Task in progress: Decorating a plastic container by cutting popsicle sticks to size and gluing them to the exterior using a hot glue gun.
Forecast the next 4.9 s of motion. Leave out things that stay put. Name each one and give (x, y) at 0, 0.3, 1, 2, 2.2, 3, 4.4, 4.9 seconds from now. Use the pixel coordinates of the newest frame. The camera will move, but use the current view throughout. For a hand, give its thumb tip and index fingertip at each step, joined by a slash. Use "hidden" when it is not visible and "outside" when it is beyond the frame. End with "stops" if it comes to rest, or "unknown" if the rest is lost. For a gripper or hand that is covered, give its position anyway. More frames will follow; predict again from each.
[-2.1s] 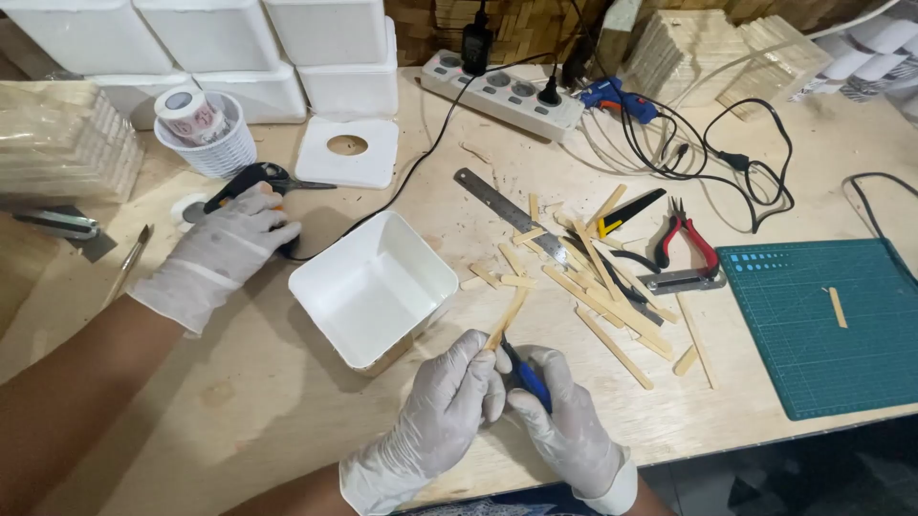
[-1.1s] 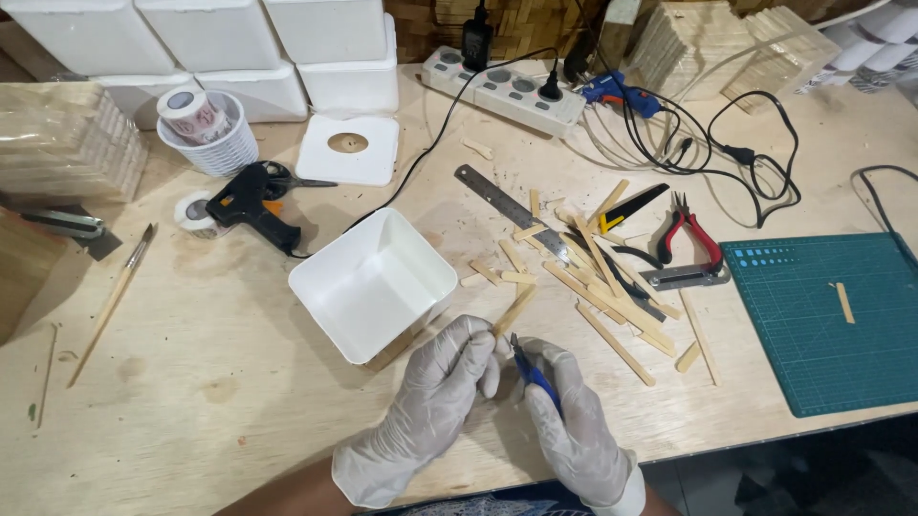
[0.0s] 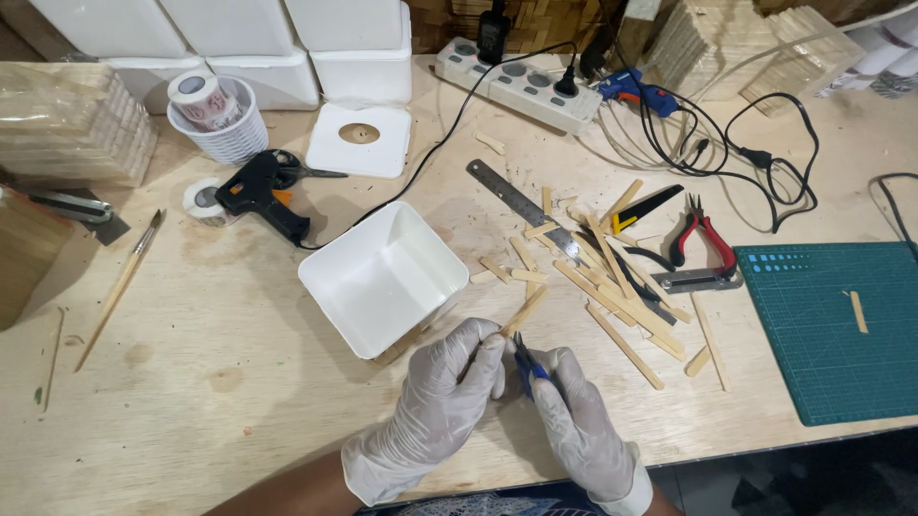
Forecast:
blue-handled cutters: (529, 368) (533, 369) (533, 368) (539, 374) (539, 376) (540, 380) (572, 323) (576, 321)
pointed popsicle stick: (522, 312) (524, 313) (524, 315) (525, 314) (528, 318) (534, 331) (508, 338) hidden
left hand: (501, 338)/(511, 356) (500, 336)/(502, 367) (501, 344)/(508, 358) (503, 347)/(507, 358) (504, 349)/(510, 363) (509, 367)/(512, 379) (498, 344)/(508, 353) unknown
right hand: (539, 382)/(527, 384) (537, 381)/(518, 361) (534, 379)/(523, 336) (528, 372)/(526, 381) (530, 380)/(526, 377) (535, 386)/(528, 383) (548, 306)/(582, 275) (581, 56)/(581, 55)

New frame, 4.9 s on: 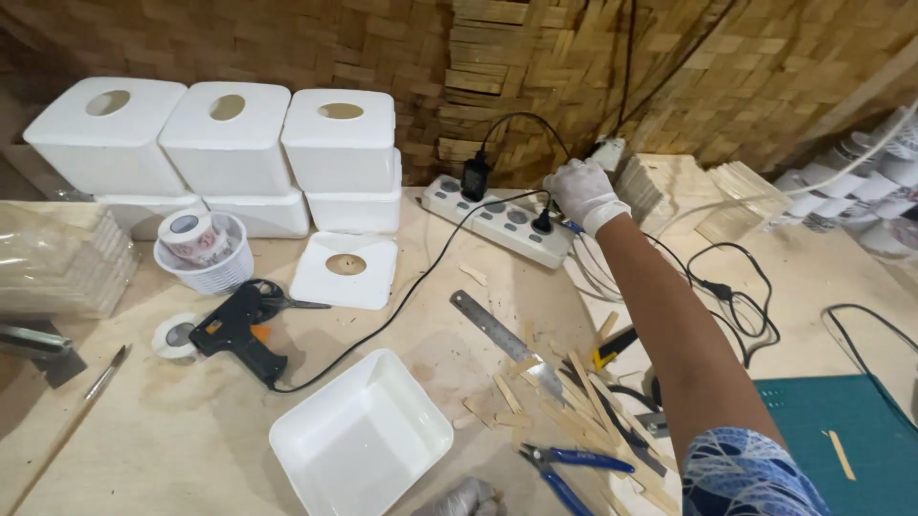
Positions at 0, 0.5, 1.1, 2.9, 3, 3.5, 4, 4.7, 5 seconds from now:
pointed popsicle stick: hidden hidden hidden hidden (484, 488) (491, 486) (478, 481) (496, 485) (501, 480)
right hand: (553, 192)/(553, 191) (538, 180)/(539, 191) (543, 160)/(546, 167) outside outside (626, 328)/(606, 334) (729, 329)/(721, 355) (687, 326)/(702, 359) (546, 335)/(541, 334)

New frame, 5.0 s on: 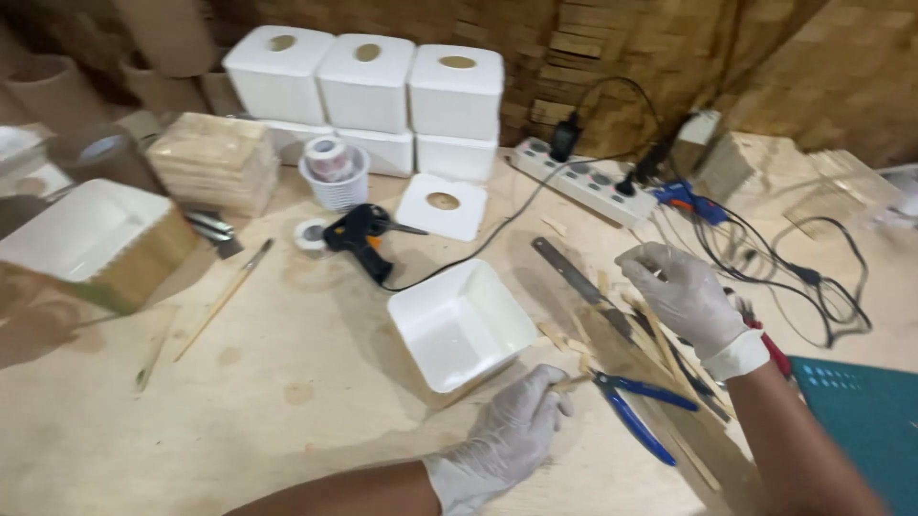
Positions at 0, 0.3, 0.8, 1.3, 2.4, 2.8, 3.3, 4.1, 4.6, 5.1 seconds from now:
pointed popsicle stick: (572, 380) (576, 389) (571, 387) (568, 428) (477, 125) (479, 124) (486, 134) stops
black hot glue gun: (357, 235) (357, 235) (351, 226) (425, 118) (575, 129) (565, 135) (560, 140) (554, 148) (554, 157) (553, 162)
left hand: (554, 399)/(569, 392) (554, 400)/(559, 404) (547, 402)/(557, 411) (527, 432)/(550, 431) (466, 152)/(460, 145) (465, 156)/(462, 146) (480, 167)/(472, 156) (478, 173)/(468, 158) stops
right hand: (627, 265)/(621, 269) (429, 240)/(444, 249) (362, 263)/(390, 252) (434, 169)/(443, 157) (561, 159)/(573, 180) (546, 162)/(562, 189) (543, 163)/(561, 187) (531, 179)/(550, 211) (533, 185)/(549, 199) (516, 183)/(528, 172)

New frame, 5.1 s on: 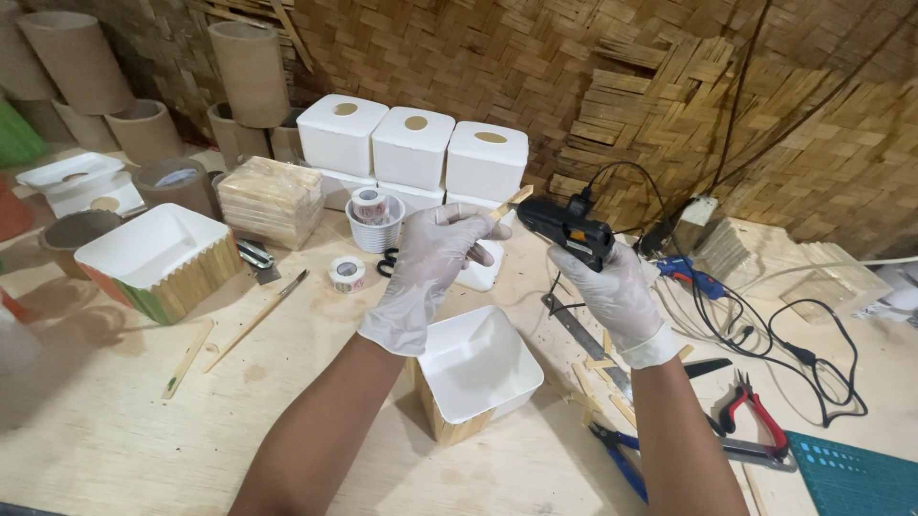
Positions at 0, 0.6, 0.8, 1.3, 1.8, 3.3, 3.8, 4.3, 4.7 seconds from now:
pointed popsicle stick: (511, 204) (505, 206) (503, 205) (500, 205) (498, 207) (495, 206) (303, 88) (276, 84) (377, 114)
black hot glue gun: (569, 229) (556, 241) (551, 246) (538, 256) (538, 259) (564, 233) (524, 235) (432, 271) (441, 283)
left hand: (502, 236)/(495, 225) (497, 234)/(490, 224) (496, 233)/(490, 222) (491, 232)/(487, 222) (488, 234)/(483, 224) (474, 223)/(475, 216) (316, 137)/(315, 128) (279, 129)/(285, 125) (372, 156)/(375, 154)
right hand: (537, 244)/(548, 235) (544, 256)/(557, 244) (546, 257)/(552, 244) (559, 261)/(551, 241) (561, 264)/(545, 241) (544, 251)/(557, 245) (520, 256)/(516, 248) (450, 284)/(442, 285) (452, 314)/(462, 281)

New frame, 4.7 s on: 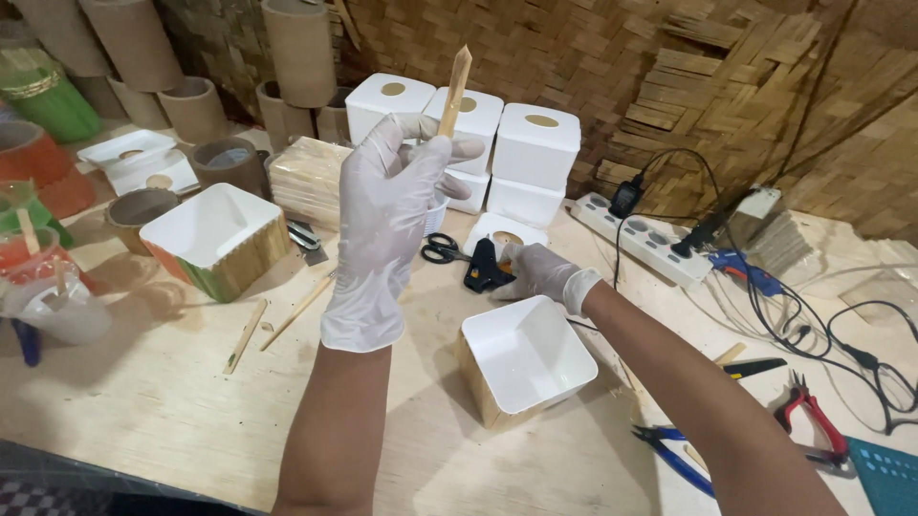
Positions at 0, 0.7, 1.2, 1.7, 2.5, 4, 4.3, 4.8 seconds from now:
pointed popsicle stick: (453, 95) (626, 227) (677, 331) (666, 439) (605, 471) (609, 484) stops
black hot glue gun: (485, 268) (516, 294) stops
white plastic container partly clad in sticks: (525, 360) (525, 360) (525, 360) (522, 355) (598, 437) stops
left hand: (446, 140)/(448, 137) (612, 253)/(603, 235) (662, 352)/(660, 314) (527, 419)/(513, 401) outside/(620, 483) (591, 471)/(560, 510) (593, 471)/(550, 508) (598, 479)/(601, 454)
right hand: (493, 299)/(503, 266) (616, 259)/(589, 266) (689, 345)/(674, 356) (687, 467)/(663, 435) (644, 489)/(647, 490) (637, 494)/outside (640, 493)/outside (652, 498)/outside

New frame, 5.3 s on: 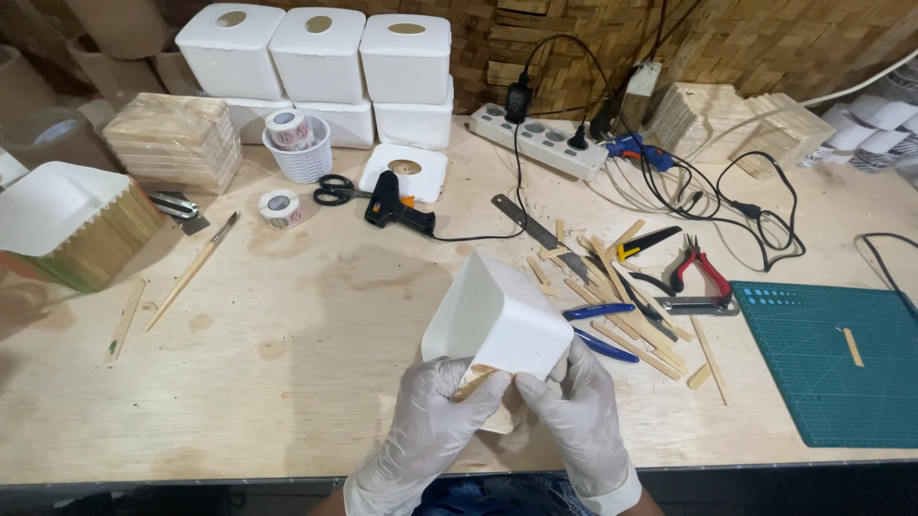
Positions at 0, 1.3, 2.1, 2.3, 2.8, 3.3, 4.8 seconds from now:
pointed popsicle stick: (488, 371) (499, 407) (452, 390) (441, 400) (442, 387) (447, 346) (487, 320)
white plastic container partly clad in sticks: (495, 333) (495, 342) (440, 348) (441, 350) (441, 332) (413, 298) (443, 280)
plain popsicle stick: (608, 269) (608, 269) (608, 269) (608, 269) (608, 269) (608, 269) (630, 244)
left hand: (509, 375)/(516, 364) (511, 407)/(508, 392) (443, 390)/(449, 364) (458, 406)/(464, 384) (464, 389)/(466, 366) (455, 348)/(432, 355) (500, 340)/(490, 279)
right hand: (516, 376)/(529, 334) (518, 404)/(538, 341) (503, 408)/(516, 366) (473, 404)/(497, 332) (535, 392)/(531, 325) (607, 335)/(609, 325) (629, 247)/(628, 255)

